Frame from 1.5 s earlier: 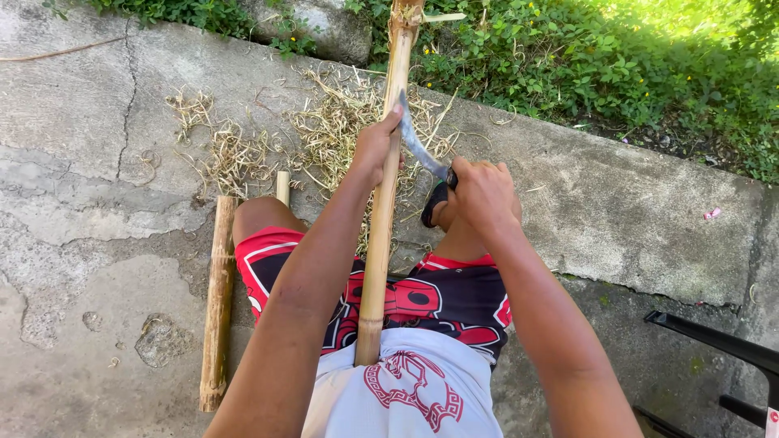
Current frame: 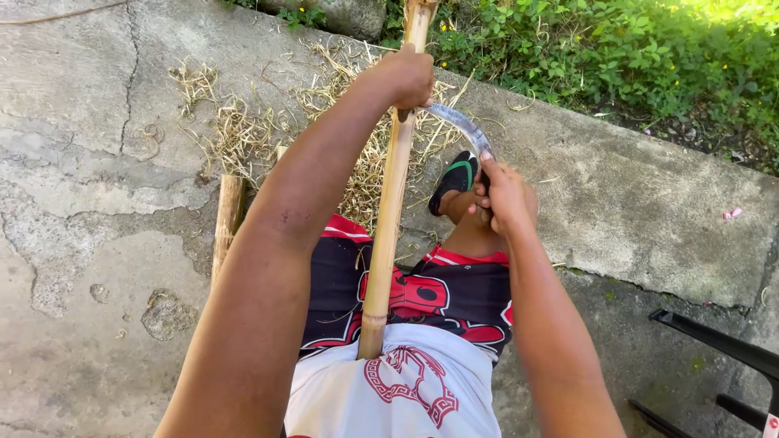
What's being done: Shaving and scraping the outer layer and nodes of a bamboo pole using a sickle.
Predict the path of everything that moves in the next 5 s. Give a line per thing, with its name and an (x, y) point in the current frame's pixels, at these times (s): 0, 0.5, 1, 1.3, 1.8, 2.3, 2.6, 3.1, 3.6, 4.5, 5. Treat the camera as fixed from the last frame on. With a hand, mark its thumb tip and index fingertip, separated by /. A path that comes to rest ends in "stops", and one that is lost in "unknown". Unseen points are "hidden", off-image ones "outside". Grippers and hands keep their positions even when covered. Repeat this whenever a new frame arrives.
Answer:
curved sickle: (472, 131) (475, 130) (480, 127) (481, 119) (483, 102) (485, 100) (486, 102) (440, 158) (433, 153) (438, 149) (478, 161)
left hand: (433, 103)/(422, 92) (430, 101)/(418, 106) (429, 102)/(420, 101) (429, 101)/(417, 98) (428, 95)/(417, 97) (422, 99)/(414, 101) (425, 67)/(418, 72) (389, 104)/(405, 122) (398, 105)/(405, 122) (401, 105)/(405, 124) (387, 87)/(405, 115)
right hand: (486, 154)/(481, 177) (490, 151)/(482, 174) (493, 149)/(488, 171) (493, 136)/(492, 158) (501, 118)/(503, 141) (501, 111)/(507, 135) (495, 141)/(511, 143) (468, 181)/(481, 175) (465, 171)/(478, 167) (474, 162)/(488, 158) (476, 181)/(490, 174)

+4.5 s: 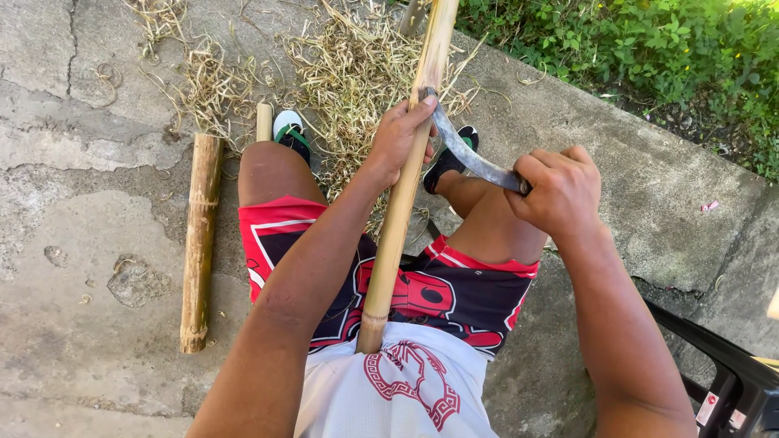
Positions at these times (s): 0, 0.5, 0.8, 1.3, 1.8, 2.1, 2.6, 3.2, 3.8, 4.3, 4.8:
long bamboo pole: (414, 158) (413, 165) (412, 164) (412, 164) (412, 164) (412, 164) (403, 179) (400, 191) (407, 180) stops
curved sickle: (470, 159) (512, 179) (518, 121) (510, 101) (509, 103) (547, 102) (543, 187) (494, 205) (453, 128) (465, 2) (466, 17)
left hand: (431, 99)/(430, 118) (415, 72)/(430, 106) (409, 59)/(413, 59) (454, 80)/(438, 78) (440, 86)/(426, 84) (409, 90)/(400, 86) (405, 133)/(424, 146) (416, 183)/(407, 185) (430, 130)/(417, 85) outside (426, 17)/outside
right hand: (508, 179)/(526, 180) (507, 199)/(522, 193) (532, 157)/(520, 170) (530, 123)/(522, 151) (530, 123)/(525, 153) (561, 135)/(541, 156) (531, 220)/(526, 221) (475, 220)/(485, 214) (468, 146)/(467, 163) (479, 21)/(479, 46) (474, 32)/(473, 61)

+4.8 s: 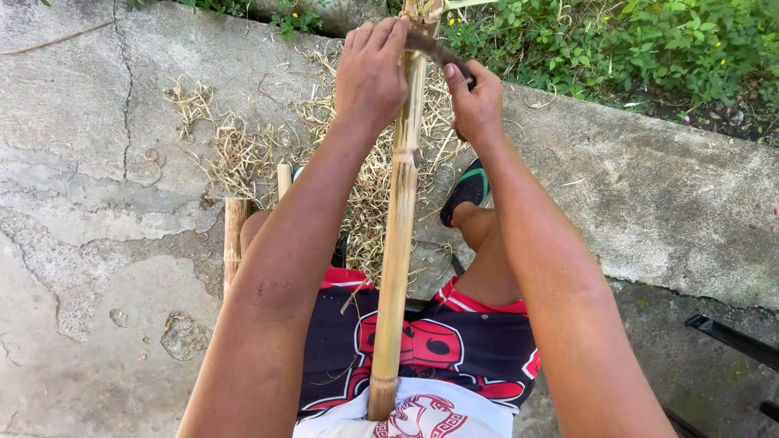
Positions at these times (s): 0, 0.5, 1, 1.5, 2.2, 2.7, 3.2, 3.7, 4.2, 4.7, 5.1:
curved sickle: (436, 51) (436, 124) (422, 138) (425, 79) (440, 40) (427, 128) (441, 36) (434, 103) (433, 39) (431, 69) (425, 115)
left hand: (396, 59)/(401, 14) (393, 130)/(400, 95) (423, 228)/(380, 196) (403, 166)/(368, 124) (397, 42)/outside (398, 147)/(381, 100) (401, 41)/outside (402, 114)/(398, 65) (371, 69)/(387, 9) (383, 93)/(392, 44) (376, 140)/(380, 94)
right hand: (446, 63)/(455, 88) (446, 138)/(454, 157) (445, 158)/(448, 174) (441, 96)/(446, 116) (447, 55)/(454, 82) (437, 135)/(445, 154) (450, 54)/(447, 75) (453, 109)/(446, 131) (447, 53)/(459, 72) (446, 86)/(469, 110) (438, 125)/(465, 144)

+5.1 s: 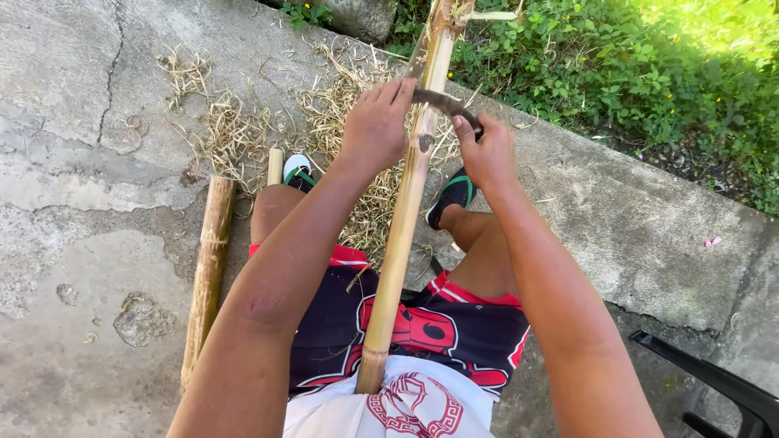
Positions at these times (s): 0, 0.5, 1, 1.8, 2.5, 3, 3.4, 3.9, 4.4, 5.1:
curved sickle: (446, 105) (438, 89) (440, 31) (411, 189) (433, 156) (433, 160) (436, 138) (440, 136) (429, 186) (437, 224)
left hand: (397, 121)/(409, 79) (398, 117)/(390, 74) (394, 60)/(400, 20) (372, 207)/(373, 199) (390, 183)/(393, 136) (399, 192)/(392, 136) (393, 164)/(395, 114) (388, 161)/(399, 108) (400, 214)/(383, 167) (390, 272)/(380, 223)
right hand: (456, 116)/(475, 137) (450, 100)/(470, 120) (451, 40)/(480, 60) (428, 193)/(450, 202) (443, 169)/(467, 180) (447, 174)/(468, 187) (447, 154)/(469, 169) (453, 153)/(473, 168) (442, 199)/(459, 205) (456, 237)/(461, 243)

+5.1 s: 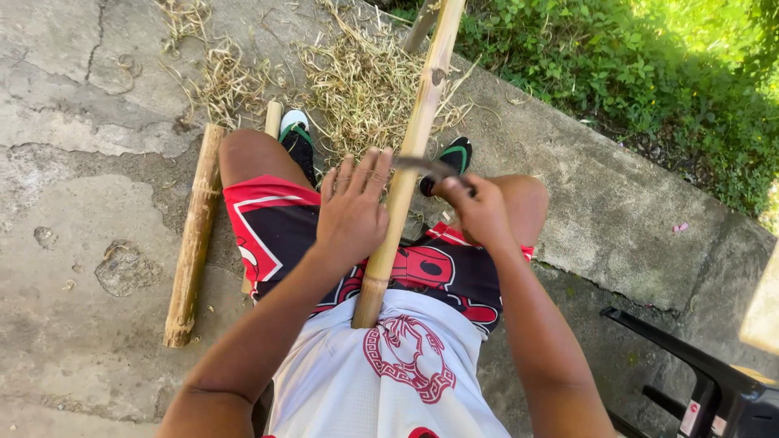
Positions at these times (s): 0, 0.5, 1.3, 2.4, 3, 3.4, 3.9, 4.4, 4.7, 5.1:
curved sickle: (431, 167) (492, 81) (439, 73) (440, 72) (436, 128) (431, 111) (434, 85) (425, 136) (432, 74) (416, 168)
left hand: (383, 210)/(378, 157) (408, 192)/(403, 190) (400, 81)/(405, 38) (398, 82)/(411, 31) (399, 144)/(409, 94) (384, 128)/(396, 79) (387, 101)/(405, 54) (385, 170)/(384, 112) (390, 95)/(397, 45) (379, 198)/(380, 142)
right hand: (447, 183)/(450, 193) (507, 120)/(489, 142) (447, 84)/(463, 107) (448, 84)/(456, 109) (443, 144)/(452, 163) (444, 124)/(451, 137) (444, 100)/(455, 125) (437, 148)/(452, 162) (444, 82)/(461, 102) (429, 176)/(440, 180)

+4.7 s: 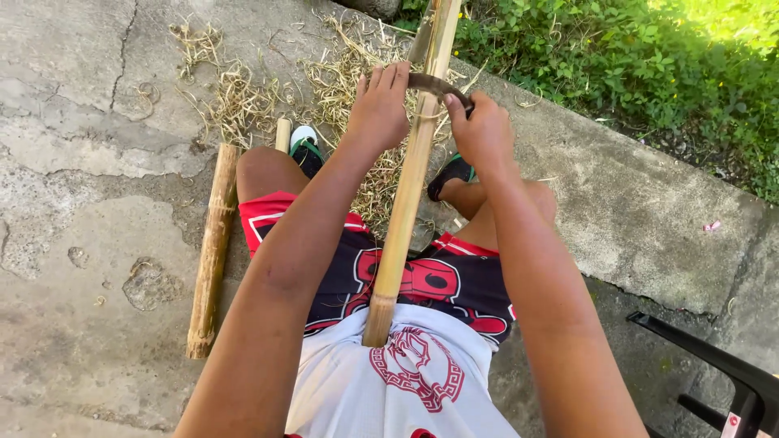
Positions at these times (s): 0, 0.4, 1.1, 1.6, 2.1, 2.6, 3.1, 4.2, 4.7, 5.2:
curved sickle: (438, 86) (423, 185) (429, 127) (434, 97) (419, 180) (456, 28) (458, 29) (457, 12) (450, 69) (412, 242)
left hand: (396, 109)/(401, 58) (387, 214)/(387, 160) (388, 154)/(401, 103) (388, 131)/(401, 75) (377, 214)/(378, 158) (408, 38)/outside (402, 45)/(419, 5) (407, 34)/outside (393, 89)/(411, 49) (371, 250)/(369, 238)
right hand: (449, 96)/(469, 114) (436, 195)/(447, 196) (439, 136)/(460, 144) (442, 107)/(463, 117) (429, 185)/(451, 197) (468, 39)/(474, 58) (469, 38)/(482, 59) (469, 19)/(488, 41) (461, 79)/(479, 99) (424, 251)/(434, 257)

